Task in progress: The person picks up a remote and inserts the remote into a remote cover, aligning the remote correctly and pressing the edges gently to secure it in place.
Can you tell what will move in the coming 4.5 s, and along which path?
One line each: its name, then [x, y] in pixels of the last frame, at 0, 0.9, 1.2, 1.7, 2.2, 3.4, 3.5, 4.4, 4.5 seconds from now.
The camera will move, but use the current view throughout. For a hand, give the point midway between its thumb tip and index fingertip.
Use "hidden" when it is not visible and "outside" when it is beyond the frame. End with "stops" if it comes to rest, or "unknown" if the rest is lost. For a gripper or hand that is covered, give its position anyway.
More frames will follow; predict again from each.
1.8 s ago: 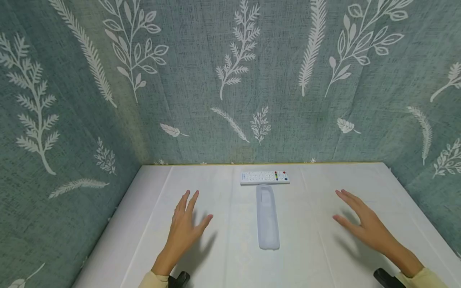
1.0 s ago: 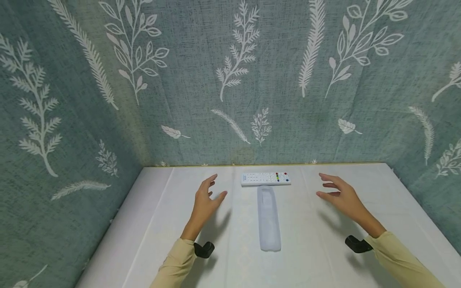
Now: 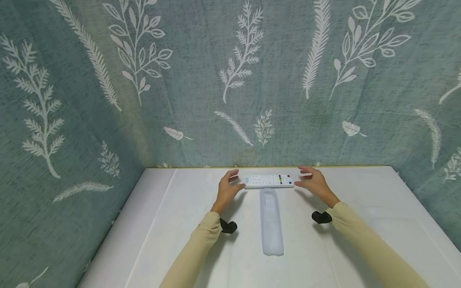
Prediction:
white remote control: [269, 181] [267, 181] [268, 179] [269, 178] [270, 178] [273, 182] [273, 182] [277, 188] [275, 190]
left hand: [236, 177] [239, 179] [238, 177] [238, 176] [237, 176] [240, 175] [240, 175] [250, 192] [252, 193]
right hand: [290, 174] [282, 183] [283, 181] [286, 179] [287, 179] [290, 189] [290, 188] [286, 177] [285, 177]

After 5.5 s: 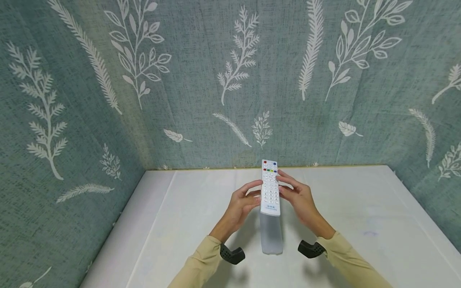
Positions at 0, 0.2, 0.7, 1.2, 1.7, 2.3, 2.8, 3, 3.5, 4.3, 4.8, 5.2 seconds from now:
white remote control: [270, 187] [269, 186] [267, 184] [267, 184] [266, 182] [266, 175] [271, 166] [271, 166] [268, 168] [268, 172] [269, 176] [268, 178]
left hand: [255, 189] [254, 188] [256, 186] [255, 184] [255, 181] [257, 173] [259, 167] [259, 166] [257, 166] [256, 170] [257, 172] [256, 174]
right hand: [272, 181] [271, 184] [268, 184] [265, 182] [266, 180] [269, 175] [271, 169] [270, 167] [268, 164] [267, 167] [268, 169] [266, 172]

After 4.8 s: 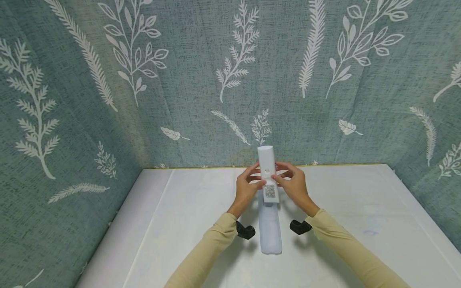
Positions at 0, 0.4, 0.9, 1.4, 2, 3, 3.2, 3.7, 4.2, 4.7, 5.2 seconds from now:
left hand: [256, 171] [255, 173] [254, 177] [254, 176] [250, 177] [251, 177] [251, 177] [253, 177] [254, 186] [253, 192] [254, 190]
right hand: [267, 168] [265, 171] [265, 176] [261, 196] [263, 206] [268, 209] [268, 209] [264, 194] [266, 191] stops

